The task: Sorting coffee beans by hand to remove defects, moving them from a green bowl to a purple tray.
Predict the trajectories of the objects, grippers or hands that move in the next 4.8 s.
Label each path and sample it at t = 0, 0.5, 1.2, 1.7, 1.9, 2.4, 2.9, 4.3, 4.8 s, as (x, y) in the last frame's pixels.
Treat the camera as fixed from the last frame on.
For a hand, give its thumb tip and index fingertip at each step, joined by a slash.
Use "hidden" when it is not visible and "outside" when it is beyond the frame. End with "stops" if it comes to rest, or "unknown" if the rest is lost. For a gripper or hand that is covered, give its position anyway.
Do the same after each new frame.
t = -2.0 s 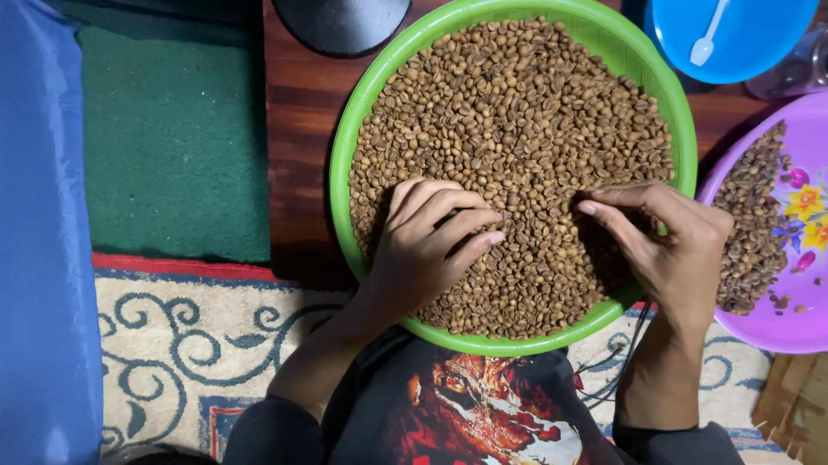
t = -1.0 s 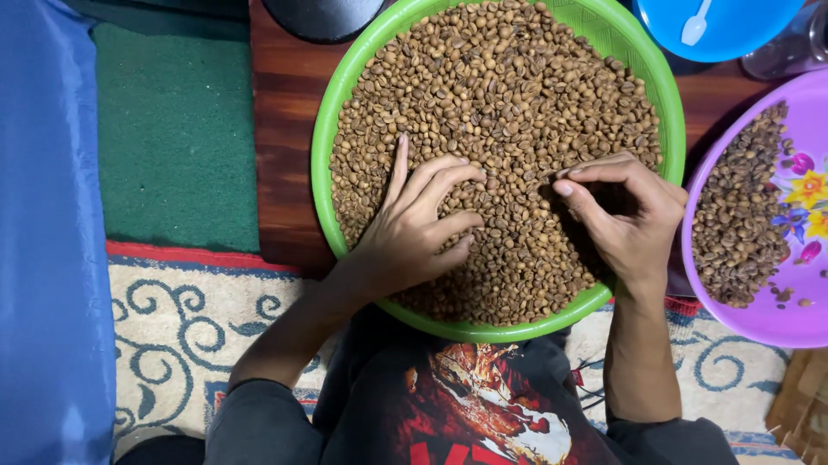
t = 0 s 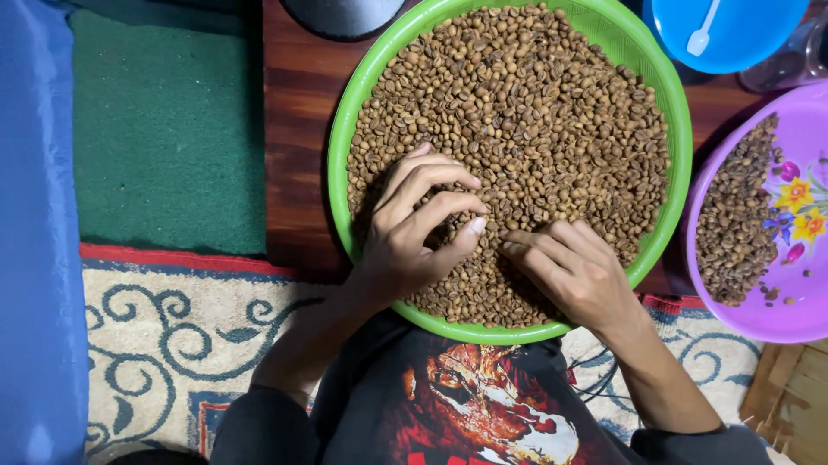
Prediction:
small bunch of defective coffee beans: (554, 228) (551, 241) (787, 259) hidden hidden hidden hidden hidden hidden
left hand: (479, 212)/(481, 206) (486, 208)/(492, 202) (779, 283)/(759, 264) (700, 242)/(715, 207) (654, 217)/(650, 179) (473, 238)/(458, 217) (428, 211)/(441, 206) (436, 211)/(443, 203) (493, 194)/(494, 175)
right hand: (527, 258)/(529, 256) (557, 248)/(575, 243) (779, 262)/(805, 260) (769, 269)/(776, 268) (670, 262)/(676, 255) (532, 249)/(542, 233) (481, 237)/(485, 206) (534, 193)/(549, 190) (552, 183)/(569, 182)

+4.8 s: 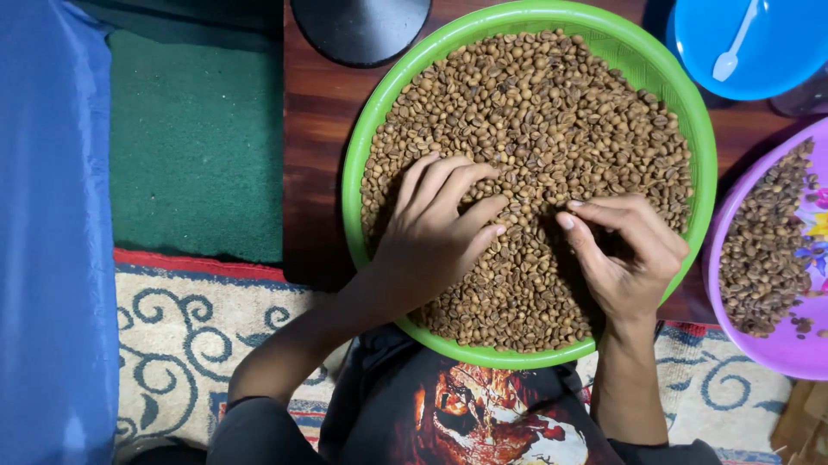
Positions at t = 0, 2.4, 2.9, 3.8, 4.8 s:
small bunch of defective coffee beans: hidden hidden hidden (648, 248) (633, 223)
left hand: (500, 221)/(501, 204) (539, 234)/(533, 218) (570, 224)/(561, 199) (582, 194)/(578, 175) (572, 201)/(572, 177)
right hand: (561, 211)/(578, 211) (579, 446)/(584, 424) (774, 317)/(697, 288) (646, 260)/(658, 245) (631, 238)/(637, 223)

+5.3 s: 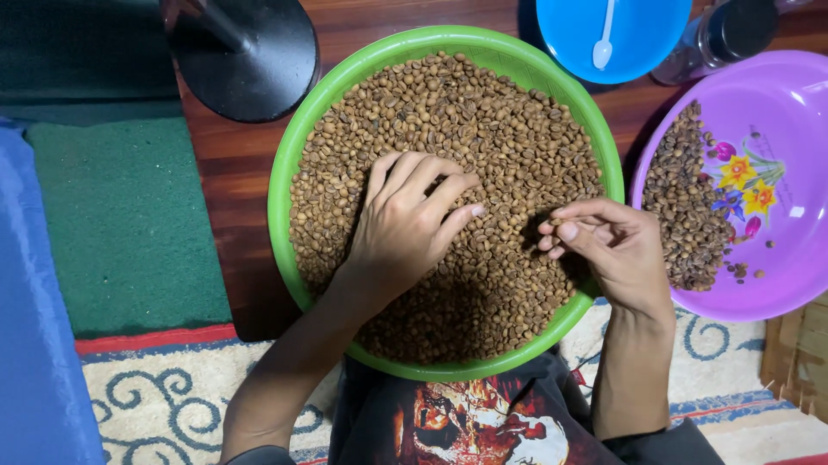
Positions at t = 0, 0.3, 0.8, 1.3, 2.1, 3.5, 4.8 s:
small bunch of defective coffee beans: (554, 226) (557, 238) (712, 215) hidden hidden hidden hidden
left hand: (484, 206)/(477, 186) (489, 209)/(484, 189) (564, 259)/(560, 239) (536, 247)/(536, 216) (412, 232)/(401, 204) (401, 256)/(429, 231) (449, 294)/(431, 231)
right hand: (559, 231)/(558, 215) (564, 244)/(560, 230) (711, 220)/(720, 209) (544, 260)/(530, 237) (538, 205)/(510, 185) (477, 247)/(477, 214) (456, 258)/(452, 212)

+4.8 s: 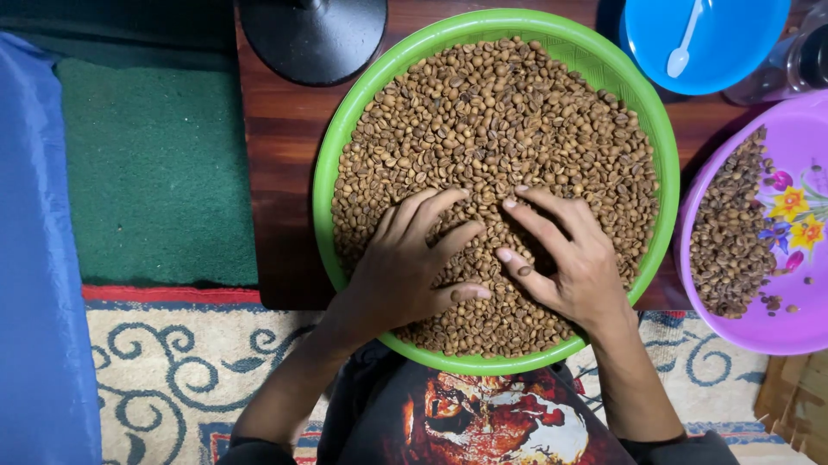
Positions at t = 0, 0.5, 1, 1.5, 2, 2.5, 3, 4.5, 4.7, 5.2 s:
left hand: (491, 288)/(484, 222) (488, 278)/(491, 205) (491, 281)/(490, 203) (488, 285)/(491, 204) (459, 276)/(496, 216) (504, 282)/(499, 152) (470, 250)/(498, 182) (493, 193)/(502, 190) (481, 204)/(495, 197) (522, 234)/(501, 209)
right hand: (501, 252)/(504, 206) (506, 248)/(510, 204) (502, 253)/(505, 208) (513, 250)/(504, 213) (510, 258)/(498, 219) (505, 276)/(532, 168) (523, 251)/(492, 211) (535, 203)/(530, 204) (533, 214)/(529, 199) (531, 228)/(517, 208)

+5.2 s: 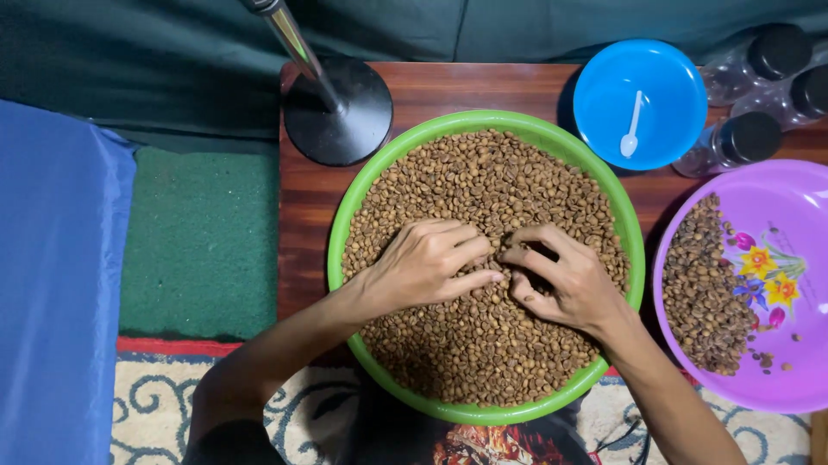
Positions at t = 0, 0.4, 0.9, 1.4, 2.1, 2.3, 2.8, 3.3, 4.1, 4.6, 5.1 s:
left hand: (502, 277)/(486, 257) (496, 279)/(499, 241) (477, 247)/(472, 173) (468, 252)/(475, 190) (448, 210)/(468, 199) (447, 205)/(464, 202) (437, 202)/(447, 200) (454, 200)/(454, 194) (472, 205)/(473, 196) (473, 221)/(473, 215) (423, 246)/(422, 241)
right hand: (514, 275)/(501, 258) (517, 264)/(514, 254) (492, 231)/(494, 217) (488, 218)/(488, 204) (492, 212)/(497, 205) (489, 214)/(486, 206) (484, 218)/(483, 206) (488, 222)/(501, 215) (492, 224)/(499, 224) (489, 247)/(482, 224) (466, 262)/(460, 250)

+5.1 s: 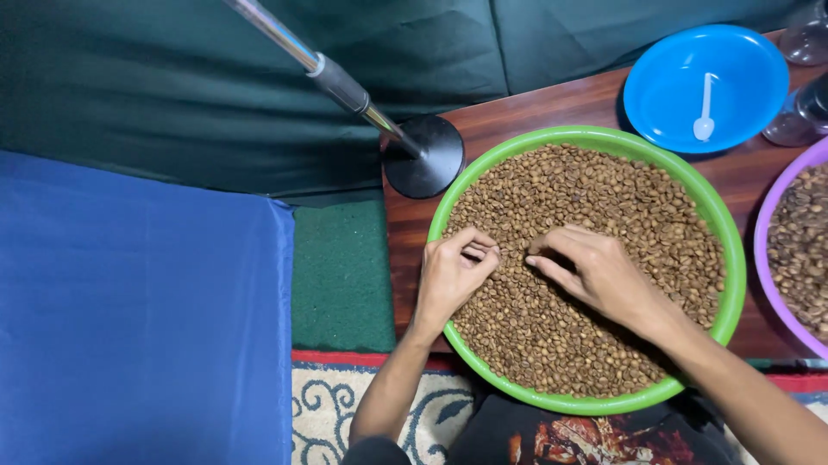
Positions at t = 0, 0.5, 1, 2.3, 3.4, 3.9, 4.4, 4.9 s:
small bunch of defective coffee beans: hidden hidden (577, 242) (531, 240) (811, 261) (809, 255) hidden hidden
left hand: (497, 251)/(496, 248) (523, 249)/(526, 245) (569, 247)/(570, 241) (494, 248)/(481, 256) (761, 276)/(758, 264) (734, 286)/(743, 253) (557, 240)/(550, 220) (515, 207)/(512, 193)
right hand: (534, 260)/(528, 251) (552, 259)/(547, 252) (581, 249)/(574, 241) (536, 249)/(533, 239) (804, 267)/(815, 256) (801, 263)/(806, 246) (613, 224)/(609, 218) (567, 201)/(572, 194)

